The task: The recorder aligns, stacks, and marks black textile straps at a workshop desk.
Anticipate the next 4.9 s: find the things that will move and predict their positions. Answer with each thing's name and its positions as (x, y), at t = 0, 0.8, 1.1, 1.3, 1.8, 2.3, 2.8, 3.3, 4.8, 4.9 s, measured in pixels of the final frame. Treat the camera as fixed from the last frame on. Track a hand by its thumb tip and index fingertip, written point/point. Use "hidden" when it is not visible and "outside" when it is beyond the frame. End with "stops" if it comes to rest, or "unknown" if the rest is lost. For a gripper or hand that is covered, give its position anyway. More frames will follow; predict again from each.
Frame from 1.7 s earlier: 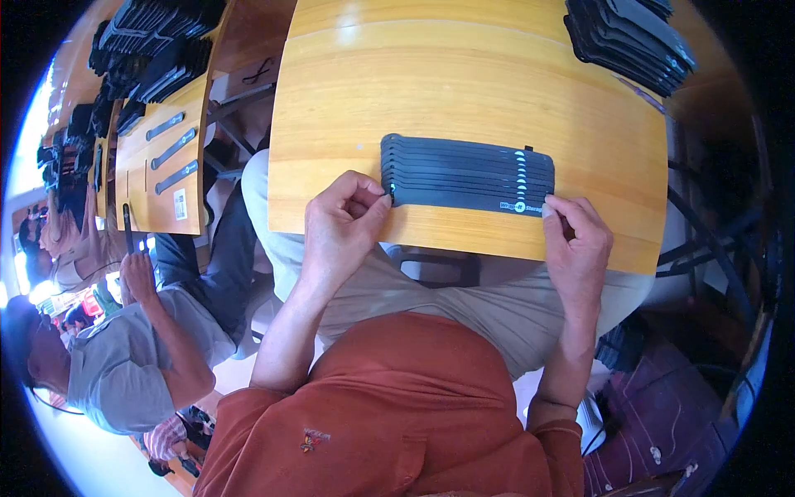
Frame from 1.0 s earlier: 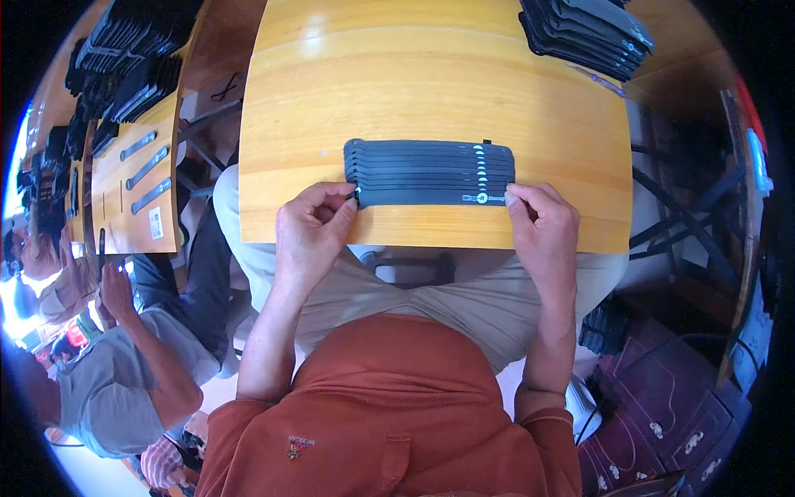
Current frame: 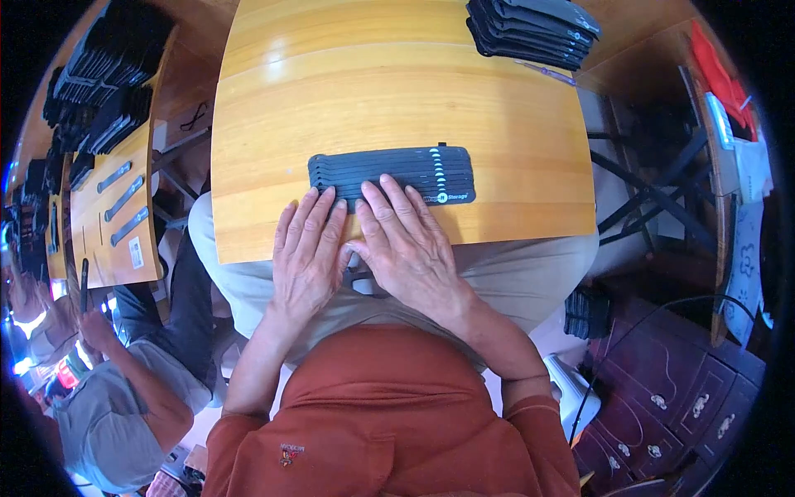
sheet of overlapped black straps: (391, 174) (391, 174) (391, 174) (391, 174) (383, 180) (380, 179) (388, 179) (436, 125) outside outside
left hand: (350, 243)/(341, 201) (336, 247)/(310, 197) (340, 255)/(327, 208) (324, 230)/(310, 196) (331, 220)/(318, 191) (331, 193)/(324, 179) (337, 178)/(336, 172) (311, 173)/(315, 171) outside outside
right hand: (356, 245)/(363, 206) (446, 227)/(455, 193) (445, 226)/(453, 196) (447, 218)/(458, 191) (447, 199)/(454, 175) (359, 198)/(361, 162) (343, 209)/(345, 178) (460, 83)/(469, 110) (632, 33)/(627, 20) (630, 27)/(625, 14)

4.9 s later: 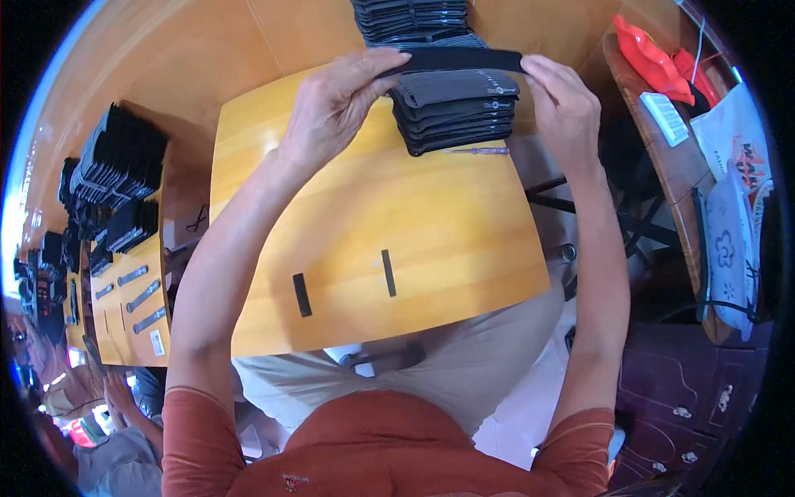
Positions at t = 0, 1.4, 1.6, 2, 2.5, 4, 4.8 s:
sheet of overlapped black straps: (457, 60) (460, 84) (444, 85) stops
stacked bundle of black straps: hidden hidden hidden hidden (477, 351) (522, 402) (511, 399)
left hand: (392, 81)/(402, 61) (411, 113)/(422, 86) (409, 115)/(418, 83) (383, 200)/(389, 166) (346, 296)/(348, 268) (514, 407)/(514, 395) (507, 405)/(492, 396)
right hand: (532, 78)/(524, 67) (509, 100)/(503, 86) (526, 112)/(533, 91) (547, 273)/(550, 266) (466, 364)/(473, 361) (516, 405)/(534, 400) (526, 407)/(546, 396)

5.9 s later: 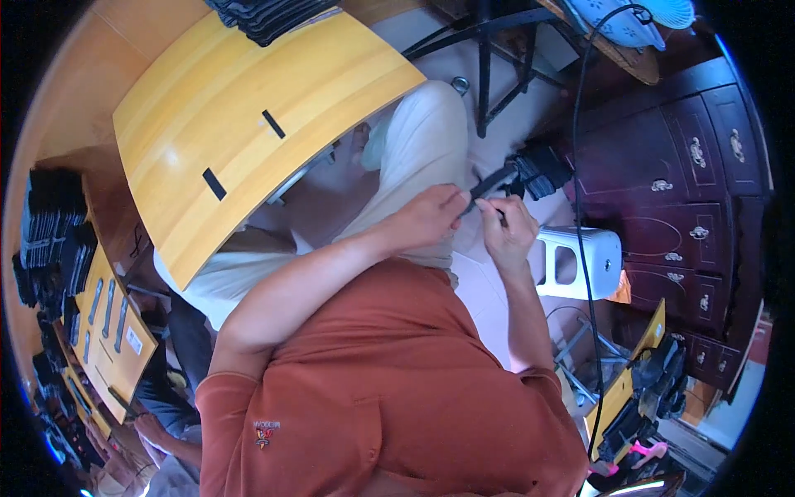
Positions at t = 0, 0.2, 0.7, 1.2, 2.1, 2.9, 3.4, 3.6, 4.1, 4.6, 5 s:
stacked bundle of black straps: (472, 199) (450, 202) (447, 175) (403, 164) (407, 198) (399, 180) (394, 176) (400, 181) (349, 193) (383, 190) (358, 175)
tangled black straps: (512, 184) (501, 175) (490, 173) (467, 177) (460, 189) (442, 180) (434, 176) (444, 177) (487, 187) hidden hidden
left hand: (469, 199)/(461, 215) (456, 184)/(457, 202) (448, 173)/(444, 189) (421, 149)/(419, 169) (436, 204)/(431, 198) (421, 186)/(420, 174) (416, 179)/(416, 177) (415, 184)/(406, 184) (361, 141)/(377, 155) (379, 158)/(391, 170) (371, 194)/(357, 171)
right hand: (477, 203)/(487, 205) (459, 194)/(467, 189) (451, 196)/(449, 186) (428, 238)/(426, 233) (467, 195)/(469, 180) (439, 189)/(446, 171) (435, 183)/(432, 177) (463, 166)/(462, 162) (483, 182)/(491, 177) (399, 173)/(395, 147) (368, 131)/(366, 113)

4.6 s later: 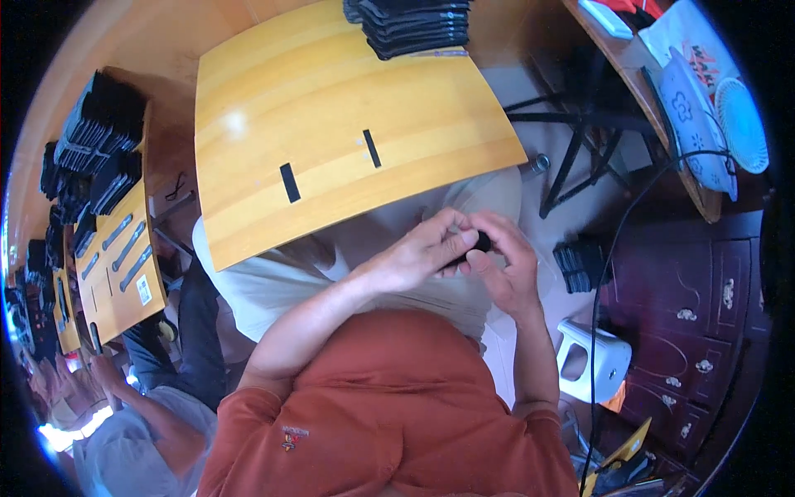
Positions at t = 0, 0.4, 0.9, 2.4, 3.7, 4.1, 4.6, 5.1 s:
stacked bundle of black straps: (457, 257) (442, 237) (376, 208) (305, 187) (301, 29) (339, 7) (336, 8) (305, 50)
small purple screwdriver: (445, 53) (445, 53) (445, 53) (403, 12) (397, 13) (399, 12) (397, 19) (370, 81)
left hand: (468, 229)/(470, 240) (447, 259)/(439, 230) (375, 243)/(382, 248) (345, 207)/(339, 189) (347, 32)/(340, 30) (371, 17)/(367, 13) (367, 15)/(362, 11) (326, 44)/(343, 53)
right hand: (477, 247)/(482, 219) (471, 202)/(475, 183) (398, 133)/(395, 126) (406, 15)/(404, 6) (397, 16)/(397, 6) (393, 17)/(395, 9) (394, 24)/(393, 10) (348, 95)/(352, 73)

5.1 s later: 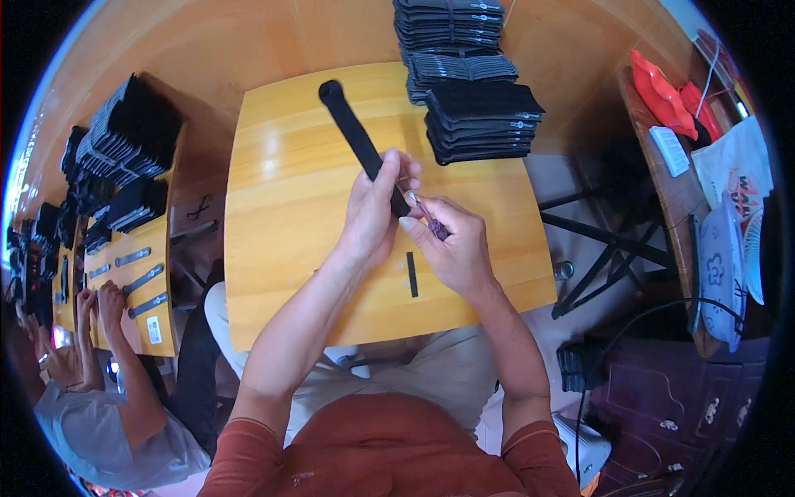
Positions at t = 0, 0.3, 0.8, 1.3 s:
stacked bundle of black straps: (364, 149) (324, 221) (299, 276) (290, 279)
small purple screwdriver: (430, 220) (415, 254) (393, 308) hidden
left hand: (388, 149)/(404, 159) (362, 216)/(384, 217) (349, 297)/(359, 283) (348, 310)/(353, 293)
right hand: (402, 221)/(411, 192) (386, 262)/(391, 241) (366, 306)/(376, 289) (360, 314)/(371, 308)

